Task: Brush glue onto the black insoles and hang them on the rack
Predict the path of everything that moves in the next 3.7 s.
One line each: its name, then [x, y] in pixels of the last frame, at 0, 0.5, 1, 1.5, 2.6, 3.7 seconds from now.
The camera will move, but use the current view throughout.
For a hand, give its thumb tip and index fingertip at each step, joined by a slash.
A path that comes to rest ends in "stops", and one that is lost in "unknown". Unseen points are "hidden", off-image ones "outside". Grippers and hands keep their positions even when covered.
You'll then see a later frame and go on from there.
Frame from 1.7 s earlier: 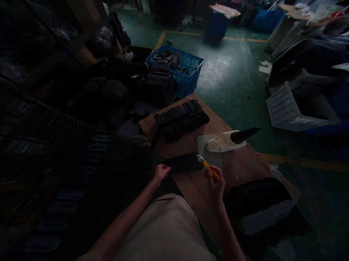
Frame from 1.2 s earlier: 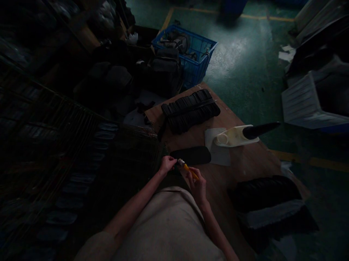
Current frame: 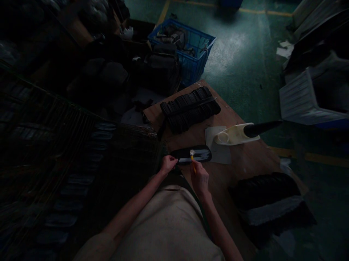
yellow-handled glue brush: [194, 162] [193, 166] [185, 168] [213, 168] [192, 165] hidden
black insole: [191, 154] [191, 154] [192, 155] [192, 155] [193, 156] [193, 164]
left hand: [177, 159]/[177, 161] [177, 159]/[177, 161] [177, 160]/[177, 161] [177, 160]/[176, 161] [177, 159]/[176, 161] [178, 168]/[175, 166]
right hand: [192, 166]/[191, 161] [196, 169]/[195, 166] [187, 171]/[185, 169] [210, 172]/[209, 168] [197, 172]/[193, 168] unknown

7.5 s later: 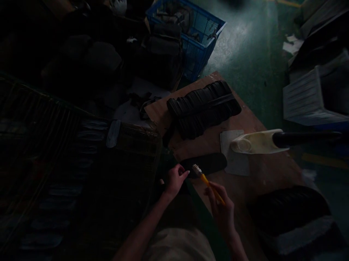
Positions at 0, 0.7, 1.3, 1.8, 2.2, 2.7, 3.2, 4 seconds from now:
yellow-handled glue brush: [207, 183] [214, 183] [206, 182] [205, 174] [205, 178] [230, 168] [228, 184] [225, 191]
right hand: [208, 192]/[208, 186] [217, 189]/[215, 185] [209, 191]/[207, 185] [207, 182]/[204, 176] [210, 183]/[208, 179] [232, 178]/[230, 172] [228, 190]/[228, 184] [230, 196]/[229, 192]

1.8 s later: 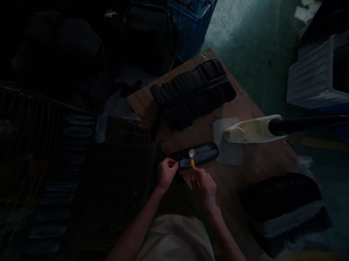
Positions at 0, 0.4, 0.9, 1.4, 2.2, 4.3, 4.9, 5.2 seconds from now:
yellow-handled glue brush: [194, 166] [194, 170] [221, 159] [218, 175] [213, 183] hidden hidden [196, 178]
black insole: [196, 156] [197, 156] [197, 156] [198, 157] [197, 157] [115, 128] stops
left hand: [177, 163]/[176, 164] [177, 163]/[176, 164] [178, 163]/[176, 164] [178, 163]/[176, 165] [176, 164]/[174, 165] [114, 142]/[110, 142] [122, 155]/[120, 156] [168, 168]/[166, 170]
right hand: [195, 175]/[193, 169] [198, 176]/[197, 172] [223, 169]/[221, 163] [217, 182]/[218, 175] [217, 188]/[217, 184] unknown

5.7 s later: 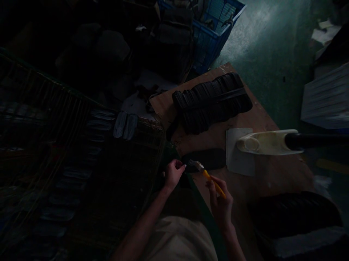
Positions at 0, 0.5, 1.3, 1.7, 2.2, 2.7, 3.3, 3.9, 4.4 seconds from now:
yellow-handled glue brush: [209, 178] [222, 174] [228, 169] [227, 168] [195, 171] [205, 169] [220, 167] [226, 166] [223, 178]
right hand: [209, 184]/[209, 178] [225, 178]/[223, 174] [227, 175]/[226, 170] [223, 174]/[222, 168] [196, 177]/[193, 172] [208, 172]/[206, 169] [223, 170]/[221, 168] [234, 167]/[230, 166] [221, 184]/[221, 178]

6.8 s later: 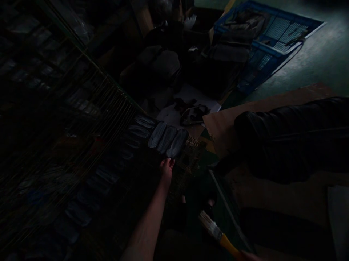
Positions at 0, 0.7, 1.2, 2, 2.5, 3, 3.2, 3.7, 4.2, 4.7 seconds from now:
yellow-handled glue brush: hidden outside outside outside outside outside [301, 258] [289, 259] outside outside
black insole: [284, 231] [284, 231] [284, 231] [286, 234] [284, 234] [284, 233] [286, 234] [291, 237] stops
left hand: [171, 158]/[168, 160] [171, 167]/[169, 168] [245, 225]/[237, 221] [243, 221]/[239, 221] [245, 222]/[238, 221] stops

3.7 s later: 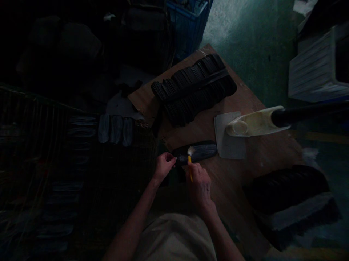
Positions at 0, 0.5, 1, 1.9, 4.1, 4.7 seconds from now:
yellow-handled glue brush: [190, 162] [190, 166] [199, 170] [223, 155] hidden hidden
black insole: [196, 152] [196, 152] [196, 153] [195, 153] [139, 129] [141, 132]
left hand: [177, 158]/[174, 159] [176, 158]/[173, 159] [176, 158]/[173, 159] [175, 158]/[173, 159] [138, 143]/[138, 146] [138, 145]/[139, 148]
right hand: [191, 169]/[188, 165] [191, 171]/[188, 168] [202, 172]/[200, 170] [227, 158]/[225, 156] unknown

